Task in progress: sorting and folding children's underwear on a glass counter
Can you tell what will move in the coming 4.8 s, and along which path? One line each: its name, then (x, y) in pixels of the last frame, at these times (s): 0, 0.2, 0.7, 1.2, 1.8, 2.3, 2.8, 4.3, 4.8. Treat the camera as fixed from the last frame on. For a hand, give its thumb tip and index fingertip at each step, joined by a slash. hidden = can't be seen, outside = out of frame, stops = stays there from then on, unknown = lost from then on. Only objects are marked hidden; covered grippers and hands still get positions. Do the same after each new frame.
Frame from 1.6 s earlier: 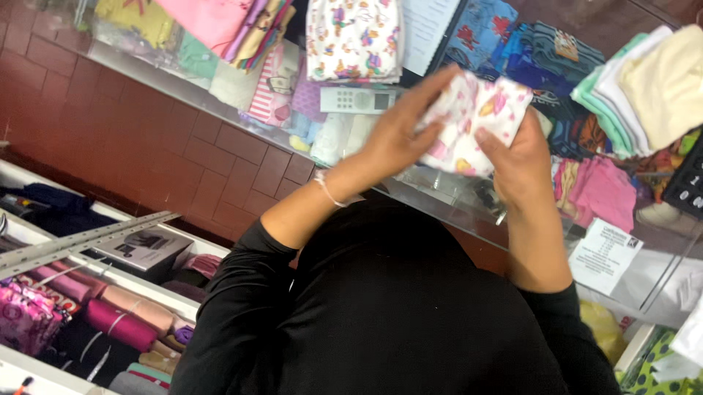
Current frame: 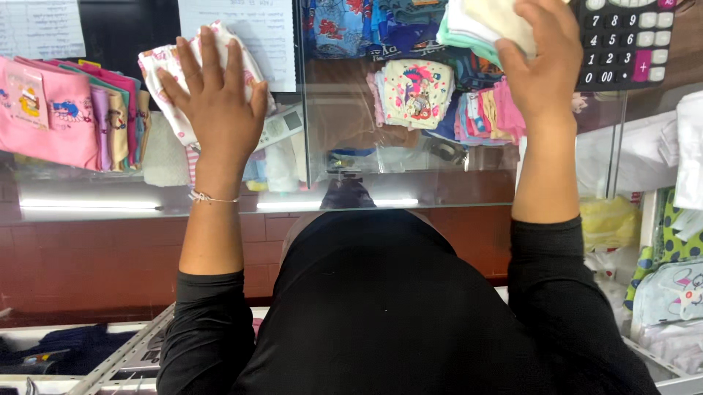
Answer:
white underwear with pink cartoon print: (198, 71) (202, 71) (204, 86) stops
green underwear with teal print: (467, 44) (464, 40) (443, 57) (408, 86) (401, 145) (408, 220) (435, 152) (416, 107) (412, 103)
plain mint underwear with bow: (467, 35) (468, 32) (481, 27) (496, 9) (484, 47) stops
cream underwear with bow: (500, 16) (496, 16) (522, 13) (525, 21) (529, 31) stops
plain white underwear with bow: (470, 22) (476, 23) (502, 12) (531, 15) (498, 41) stops
left hand: (265, 80)/(235, 38) (265, 79)/(236, 40) (305, 112)/(299, 80) (421, 168)/(423, 114) (383, 136)/(395, 113) (363, 253)/(351, 241) (379, 291)/(394, 274) (326, 134)/(340, 103) (426, 199)/(441, 151)
right hand: (504, 42)/(515, 10) (491, 55)/outside (500, 43)/(506, 30) (517, 26)/outside (426, 134)/(418, 112) (487, 254)/(486, 239) (579, 100)/(529, 113) (435, 141)/(428, 133) (443, 125)/(446, 102)

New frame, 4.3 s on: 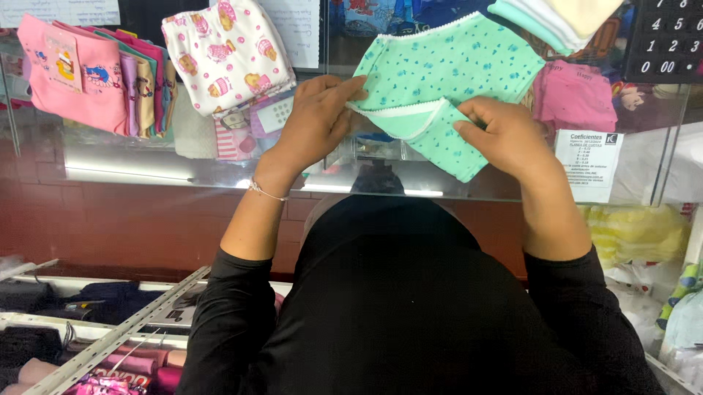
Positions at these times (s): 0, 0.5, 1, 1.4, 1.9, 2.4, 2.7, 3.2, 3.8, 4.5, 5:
white underwear with pink cartoon print: (225, 53) (225, 53) (225, 53) (225, 53) (225, 53) (225, 53) (225, 53) (225, 53) (225, 53) (231, 68) (256, 61)
stack of folded patterned underwear: (253, 101) (253, 101) (253, 101) (253, 101) (253, 101) (253, 101) (253, 101) (253, 101) (253, 101) (254, 97) (282, 109)
green underwear with teal print: (445, 88) (443, 82) (418, 100) (398, 115) (398, 116) (401, 121) (405, 98) (398, 76) (384, 80) (317, 69) (317, 69)
left hand: (346, 111)/(362, 78) (446, 187)/(466, 135) (426, 200)/(436, 150) (420, 198)/(430, 155) (417, 196)/(437, 152) (405, 171)/(425, 152) (397, 88)/(400, 82) (408, 117)/(405, 68) (393, 158)/(391, 105) (187, 89)/(172, 81) (222, 80)/(224, 54)
right hand: (461, 124)/(454, 115) (471, 107)/(478, 82) (489, 88)/(497, 67) (450, 150)/(439, 139) (430, 177)/(430, 154) (451, 203)/(448, 141) (441, 105)/(440, 86) (416, 109)/(431, 64) (386, 138)/(401, 82) (257, 49)/(261, 15) (288, 50)/(278, 22)

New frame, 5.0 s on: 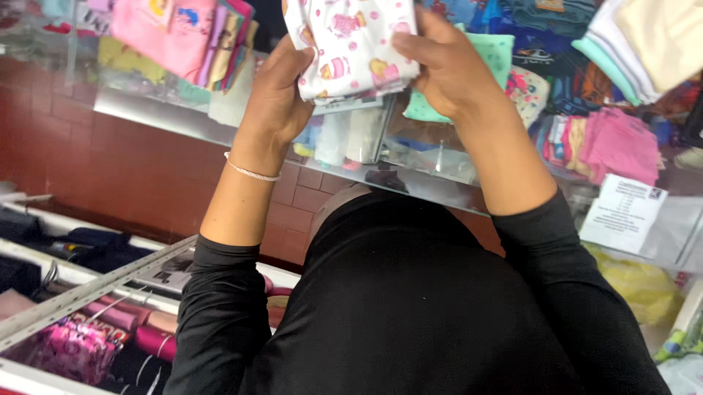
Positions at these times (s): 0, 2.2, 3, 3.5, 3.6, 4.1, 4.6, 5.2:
white underwear with pink cartoon print: (351, 44) (311, 61) stops
stack of folded patterned underwear: (357, 97) (326, 116) stops
plain mint underwear with bow: (604, 72) (573, 88) (496, 160) (491, 152) (493, 157) (461, 190) (469, 188) (519, 181)
cream underwear with bow: (665, 42) (621, 61) (542, 122) (621, 93) (640, 87) stops
plain white underwear with bow: (615, 53) (575, 64) (495, 131) (581, 103) (602, 96) stops
left hand: (314, 55)/(322, 30) (425, 176)/(433, 152) (472, 192)/(492, 172) (460, 208)/(472, 177) (459, 196)/(470, 168) (446, 165)/(469, 153) (459, 191)/(448, 184) (415, 151)/(417, 143)
right hand: (395, 40)/(384, 12) (578, 116)/(606, 75) (524, 162)/(535, 130) unknown

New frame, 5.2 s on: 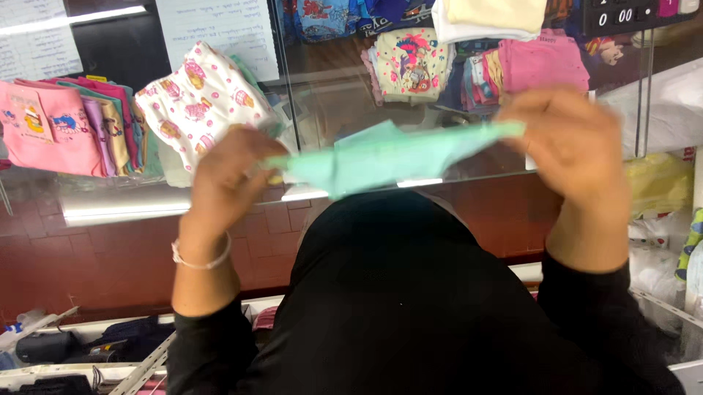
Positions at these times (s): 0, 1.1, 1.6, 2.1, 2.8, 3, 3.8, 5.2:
plain mint underwear with bow: (390, 157) (385, 101) (390, 113) (387, 115) (379, 123) (380, 131) (389, 94) (190, 103)
left hand: (286, 168)/(286, 159) (312, 135)/(323, 102) (343, 171)/(355, 155) (383, 205)/(390, 162) (374, 193)/(400, 166) (375, 197)/(392, 174) (366, 114)/(359, 71) (206, 117)/(156, 83)
right hand: (509, 136)/(498, 123) (369, 195)/(354, 177) (404, 176)/(403, 163) (458, 107)/(462, 85) (407, 205)/(399, 170) (412, 205)/(402, 161) (397, 106)/(418, 99) (242, 131)/(219, 84)

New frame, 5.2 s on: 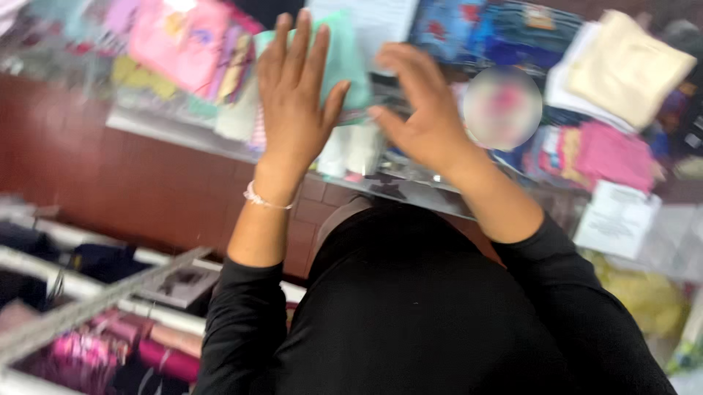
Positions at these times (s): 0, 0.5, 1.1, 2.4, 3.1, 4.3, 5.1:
plain mint underwear with bow: (324, 64) (320, 64) (309, 71) stops
cream underwear with bow: (628, 68) (634, 74) (494, 150) (555, 133) (507, 140) (490, 138) (467, 143)
left hand: (343, 81)/(321, 35) (375, 110)/(355, 57) (427, 150)/(434, 118) (454, 192)/(468, 185) (413, 145)/(443, 122) (455, 212)/(473, 178) (445, 225)/(482, 173)
right hand: (375, 105)/(383, 58) (590, 103)/(620, 67) (483, 179)/(487, 159) (654, 137)/(628, 128) (463, 222)/(458, 191) (559, 150)/(577, 131) (468, 215)/(476, 185)

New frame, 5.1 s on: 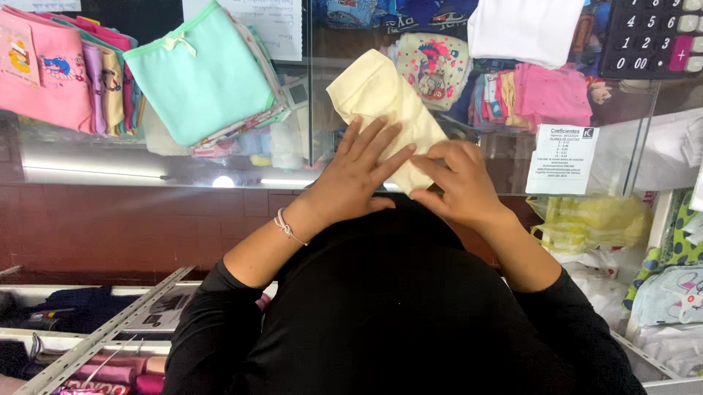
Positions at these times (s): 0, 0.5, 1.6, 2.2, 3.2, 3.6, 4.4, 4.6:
cream underwear with bow: (390, 118) (397, 125) (291, 76) (186, 79) (197, 77) stops
plain white underwear with bow: (524, 29) (524, 29) (524, 29) (524, 29) (448, 74) (491, 35) (454, 97) (438, 142)
left hand: (393, 205)/(413, 146) (392, 171)/(413, 145) (271, 114)/(223, 71) (169, 110)/(126, 76) (405, 104)/(405, 58) (448, 30)/(453, 17) (422, 120)/(435, 93) (398, 139)/(406, 84)
right hand: (409, 192)/(411, 160) (413, 171)/(418, 126) (313, 105)/(326, 58) (230, 86)/(206, 37) (489, 59)/(489, 14) (555, 24)/(551, 1) (505, 109)/(516, 82) (471, 57)/(476, 76)

